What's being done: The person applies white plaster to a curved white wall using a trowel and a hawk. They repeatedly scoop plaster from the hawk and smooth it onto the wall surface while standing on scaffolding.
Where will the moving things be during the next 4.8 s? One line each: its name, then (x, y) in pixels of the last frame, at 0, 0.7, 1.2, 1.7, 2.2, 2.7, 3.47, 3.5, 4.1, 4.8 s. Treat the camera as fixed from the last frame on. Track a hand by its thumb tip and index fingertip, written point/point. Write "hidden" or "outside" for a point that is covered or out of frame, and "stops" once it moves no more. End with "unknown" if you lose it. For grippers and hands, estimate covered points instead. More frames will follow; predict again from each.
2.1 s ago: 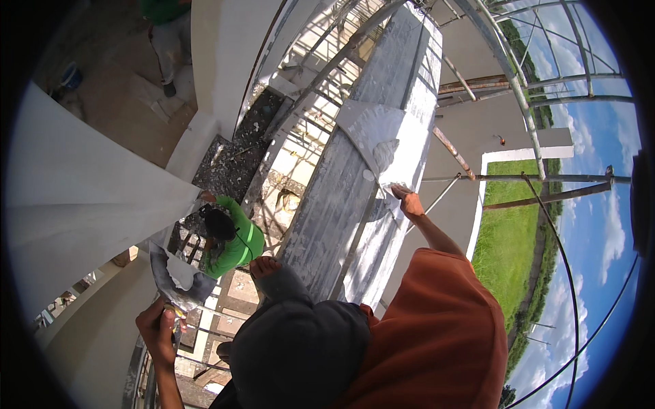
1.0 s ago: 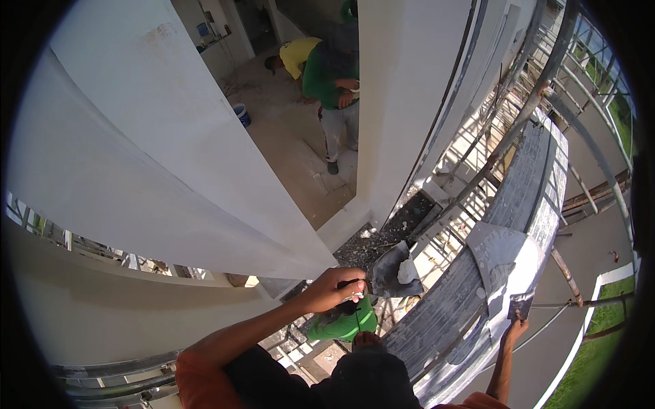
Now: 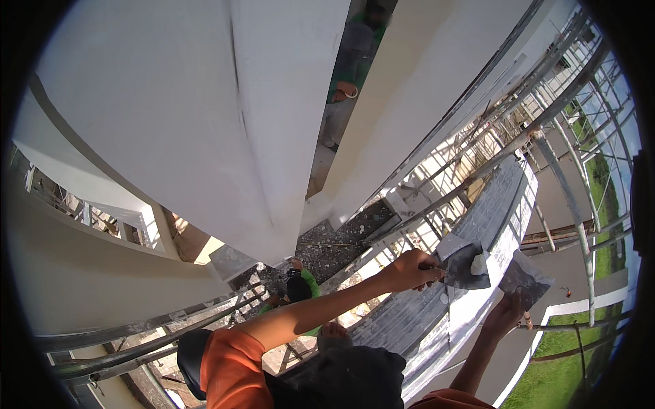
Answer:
putty knife with black and yellow handle: (463, 267) (467, 254) (466, 253) (458, 245) (463, 268) (401, 258) (152, 299) (154, 297) (125, 296) (120, 283)
flat rectangular steel scraper blade: (524, 283) (497, 275) (495, 257) (493, 261) (446, 249) (443, 280) (199, 305) (201, 305) (155, 304) (150, 293)
dark slide sandal: hidden hidden hidden hidden hidden hidden hidden hidden (274, 363) (304, 346)
left hand: (445, 275)/(434, 281) (440, 260)/(430, 264) (441, 263)/(436, 244) (430, 253)/(430, 255) (436, 274)/(431, 280) (368, 273)/(350, 274) (182, 330)/(169, 320) (183, 327)/(171, 319) (148, 316)/(140, 315) (142, 305)/(136, 303)
right hand: (512, 294)/(515, 287) (495, 289)/(504, 282) (489, 266)/(493, 261) (479, 270)/(493, 261) (454, 267)/(460, 254) (432, 268)/(429, 257) (198, 330)/(200, 324) (199, 330)/(200, 325) (356, 308)/(356, 303) (369, 306)/(370, 304)

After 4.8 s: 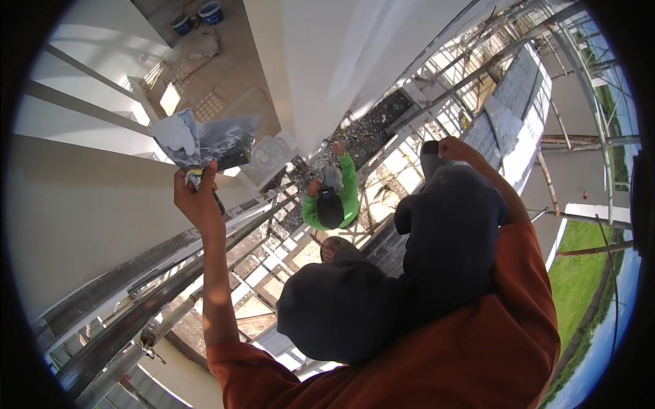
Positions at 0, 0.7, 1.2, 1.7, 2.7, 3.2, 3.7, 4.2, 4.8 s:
putty knife with black and yellow handle: (180, 141) (167, 156) (173, 203) (193, 209) (191, 156) (200, 164) (142, 196) (156, 299) (176, 332)
flat rectangular steel scraper blade: (227, 142) (211, 153) (212, 187) (233, 191) (229, 138) (239, 136) (182, 157) (180, 253) (200, 291)
dark slide sandal: (432, 160) (478, 87) (478, 72) (441, 23) outside outside hidden hidden hidden
dark slide sandal: (339, 249) (339, 249) (339, 249) (339, 249) (339, 249) (321, 220) (316, 204) (376, 133) (357, 42)
left hand: (215, 162)/(203, 166) (202, 172)/(190, 179) (207, 210)/(201, 213) (226, 217)/(223, 228) (229, 160)/(222, 170) (241, 164)/(233, 172) (189, 196)/(183, 202) (191, 289)/(195, 293) (205, 319)/(212, 325)
right hand: (442, 156)/(442, 154) (448, 80)/(451, 87) (421, 106)/(420, 113) (387, 58)/(382, 58) (366, 170)/(367, 175) (321, 232)/(309, 219) (286, 212)/(284, 209) (370, 134)/(373, 130) (371, 46)/(369, 48)

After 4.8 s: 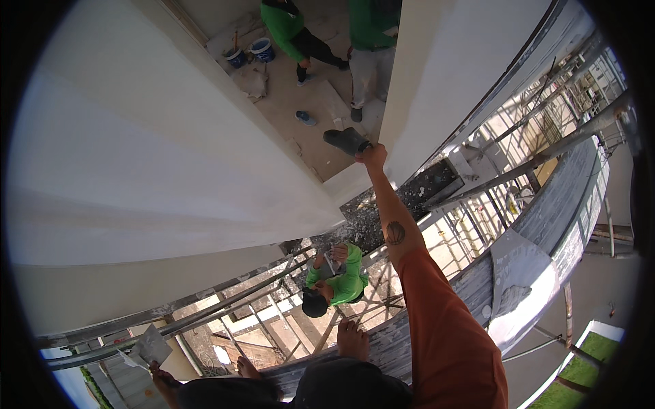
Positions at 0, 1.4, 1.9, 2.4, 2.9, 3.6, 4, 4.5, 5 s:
putty knife with black and yellow handle: (132, 361) (127, 302) (136, 288) (127, 304) (262, 275) (271, 295) (247, 297) (248, 302) (290, 289)
flat rectangular steel scraper blade: (152, 347) (164, 299) (174, 287) (224, 287) (322, 269) (306, 292) (285, 313) (293, 307) (292, 308)
dark slide sandal: (347, 141) hidden hidden hidden (291, 155) hidden hidden hidden hidden
left hand: (150, 362)/(154, 366) (156, 317)/(148, 318) (165, 306)/(159, 306) (146, 318)/(134, 315) (261, 312)/(249, 291) (265, 324)/(254, 304) (247, 323)/(234, 312) (243, 333)/(232, 314) (273, 332)/(273, 301)
right hand: (367, 144)/(365, 147) (222, 324)/(213, 318) (184, 311)/(180, 313) (234, 300)/(240, 306) (328, 280)/(324, 283) (322, 304)/(327, 301) (349, 319)/(353, 318) (333, 299)/(336, 295) (365, 289)/(370, 281)

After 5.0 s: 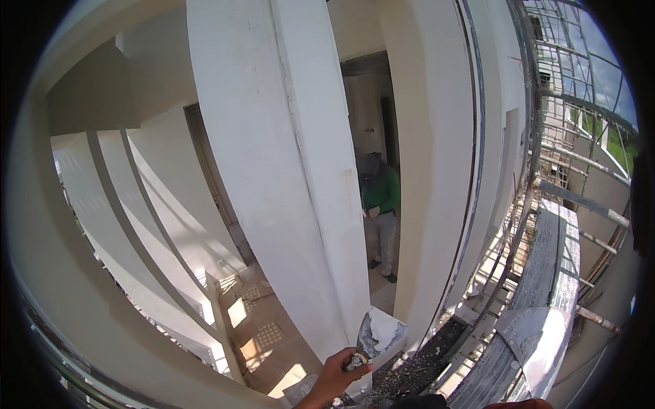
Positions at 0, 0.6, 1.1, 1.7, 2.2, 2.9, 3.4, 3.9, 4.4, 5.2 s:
putty knife with black and yellow handle: (379, 336) (335, 338) (342, 349) (360, 357) (363, 364) (374, 356) (392, 355) (367, 347) (356, 381) (347, 389)
flat rectangular steel scraper blade: outside outside outside outside outside hidden hidden hidden (397, 354) (382, 375)
left hand: (372, 365)/(365, 356) (326, 378)/(332, 366) (332, 383)/(341, 377) (340, 383)/(349, 380) (345, 388)/(350, 386) (357, 383)/(358, 380) (374, 384)/(372, 381) (350, 377)/(348, 370) (327, 397)/(323, 383) (320, 397)/(320, 387)
right hand: (408, 384)/(410, 380) (440, 393)/(441, 388) (435, 398)/(435, 393) (397, 398)/(394, 394) outside (368, 408)/outside (368, 400)/(361, 399) (385, 383)/(383, 380) (408, 362)/(392, 358) (392, 377)/(379, 378)

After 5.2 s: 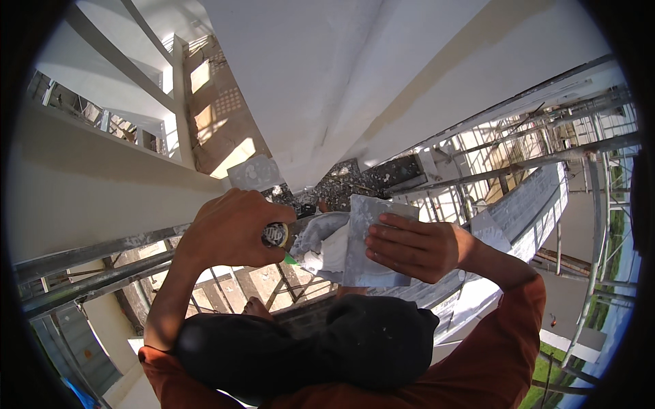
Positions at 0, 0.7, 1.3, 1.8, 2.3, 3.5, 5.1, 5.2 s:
putty knife with black and yellow handle: (321, 243) (283, 185) (282, 233) (282, 231) (275, 232) (278, 300) (161, 186) (167, 180)
flat rectangular steel scraper blade: (380, 241) (392, 202) hidden hidden hidden (323, 80) (298, 149) (301, 160)
left hand: (276, 247)/(280, 225) (240, 220)/(231, 195) (246, 264)/(231, 236) (247, 279)/(221, 252) (242, 281)/(215, 252) (221, 311)/(217, 293) (168, 235)/(154, 221) (173, 228)/(159, 215)
right hand: (389, 251)/(375, 247) (397, 217)/(395, 198) unknown

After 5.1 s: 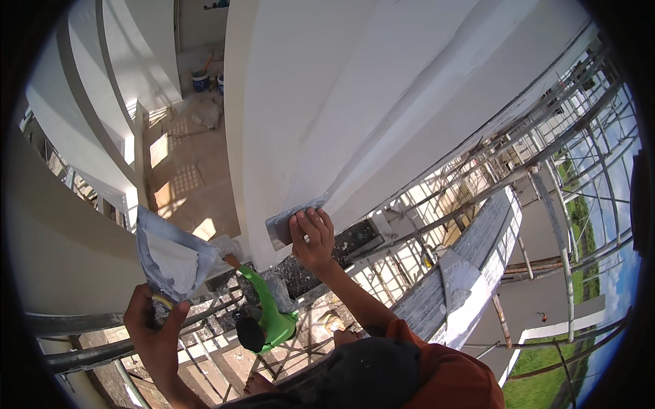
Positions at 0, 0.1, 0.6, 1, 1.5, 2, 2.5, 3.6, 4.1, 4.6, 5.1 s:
putty knife with black and yellow handle: (172, 260) (179, 253) (187, 249) (188, 244) (190, 254) (229, 262) (296, 279) (209, 350) (199, 324) (138, 96) (141, 187)
flat rectangular steel scraper blade: (293, 224) (294, 234) outside (373, 61) (297, 215) (291, 247) (333, 279) (239, 343) (268, 325) (453, 226) hidden
left hand: (185, 309)/(166, 296) (190, 302)/(172, 289) (198, 299)/(179, 288) (198, 292)/(180, 281) (202, 301)/(185, 287) (226, 312)/(212, 291) (276, 308)/(271, 310) (190, 366)/(192, 341) (171, 339)/(175, 315) (142, 110)/(142, 126) (143, 204)/(131, 206)
right hand: (296, 226)/(292, 217) (301, 241)/(296, 228) (491, 39)/outside (384, 76)/(390, 36) (297, 218)/(295, 208) (299, 260)/(297, 243) (321, 285)/(327, 270) (268, 359)/(233, 356) (285, 336)/(259, 331) (453, 245)/(480, 207) unknown

